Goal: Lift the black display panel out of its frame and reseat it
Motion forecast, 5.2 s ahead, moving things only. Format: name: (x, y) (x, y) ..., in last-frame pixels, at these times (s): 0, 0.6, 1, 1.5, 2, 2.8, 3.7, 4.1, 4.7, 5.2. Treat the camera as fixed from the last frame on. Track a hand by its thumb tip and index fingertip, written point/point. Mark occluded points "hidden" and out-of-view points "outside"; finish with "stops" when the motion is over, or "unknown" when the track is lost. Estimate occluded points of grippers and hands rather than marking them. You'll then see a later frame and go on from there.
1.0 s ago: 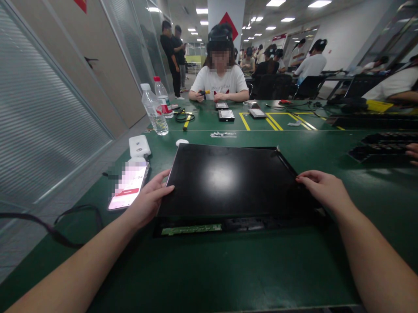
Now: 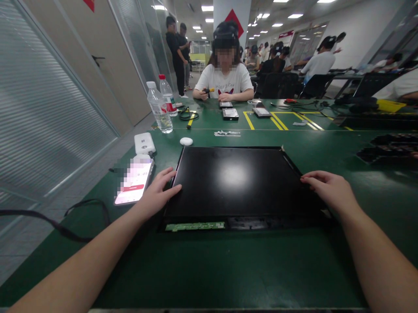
left hand: (181, 184)/(181, 173) (182, 188)/(183, 177) (182, 189)/(185, 177) (184, 190)/(184, 178) (184, 191)/(182, 178) (186, 196)/(185, 176) (181, 217)/(197, 205) (181, 217)/(197, 207) (182, 217)/(198, 209) (181, 190)/(186, 179)

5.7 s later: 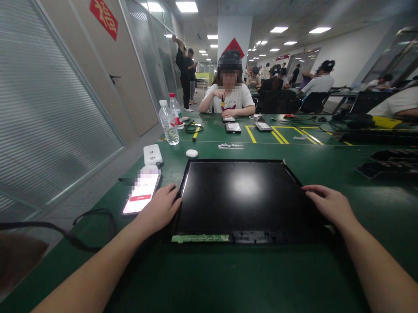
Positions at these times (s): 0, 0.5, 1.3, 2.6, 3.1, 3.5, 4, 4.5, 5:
black display panel: (241, 194) (240, 191) (239, 189) (241, 190) (240, 190) (241, 190) (241, 189) (241, 184) (245, 182)
left hand: (181, 198)/(181, 192) (180, 190)/(187, 183) (180, 188)/(181, 179) (185, 188)/(190, 180) (191, 195)/(192, 182) (191, 194)/(192, 182) (189, 193)/(189, 177) (186, 194)/(188, 173) (176, 185)/(181, 169)
right hand: (307, 191)/(302, 191) (308, 192)/(303, 192) (308, 192)/(304, 192) (308, 192)/(304, 192) (308, 192)/(304, 192) (308, 192)/(304, 192) (308, 191)/(304, 189) (306, 190)/(303, 190) (323, 187)/(318, 178)

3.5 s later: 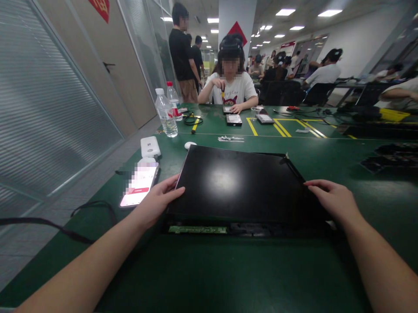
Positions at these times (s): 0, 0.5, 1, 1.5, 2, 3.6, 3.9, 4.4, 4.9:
black display panel: (241, 183) (241, 182) (241, 177) (246, 175) (254, 185) hidden (344, 169) (340, 170) (338, 169)
left hand: (189, 188)/(191, 175) (187, 186)/(188, 170) (183, 187)/(186, 166) (173, 178)/(179, 162) (163, 169)/(176, 168) (190, 200)/(194, 187) stops
right hand: (310, 186)/(305, 186) (309, 186)/(305, 183) (308, 184)/(304, 184) (326, 182)/(321, 172) (333, 186)/(330, 182) unknown

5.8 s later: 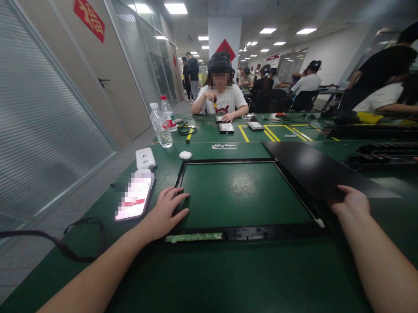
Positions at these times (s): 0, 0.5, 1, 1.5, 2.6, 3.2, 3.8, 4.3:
black display panel: (321, 170) (323, 166) (293, 176) (256, 189) (226, 186) (230, 188) stops
left hand: (187, 208)/(190, 196) (187, 208)/(190, 195) (182, 195)/(182, 181) (169, 185)/(184, 180) (169, 186)/(174, 174) (179, 192)/(181, 178) stops

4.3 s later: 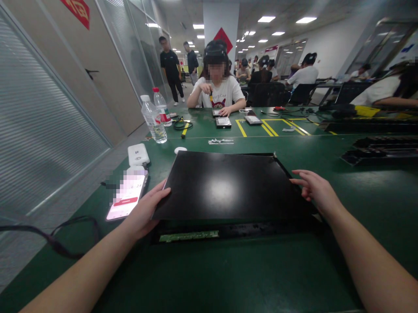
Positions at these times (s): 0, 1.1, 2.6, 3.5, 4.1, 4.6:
right hand: (297, 174)/(292, 173) (290, 182)/(288, 181) (292, 184)/(288, 184) stops

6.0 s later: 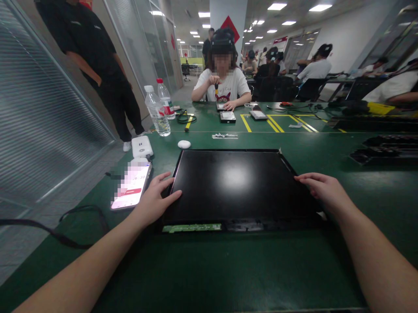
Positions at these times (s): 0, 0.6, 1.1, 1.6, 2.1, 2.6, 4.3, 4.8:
left hand: (181, 191)/(179, 181) (182, 192)/(180, 182) (182, 192)/(179, 183) (181, 191)/(178, 182) (182, 214)/(184, 180) (178, 218)/(188, 189) (172, 190)/(179, 182) (171, 190)/(179, 182)

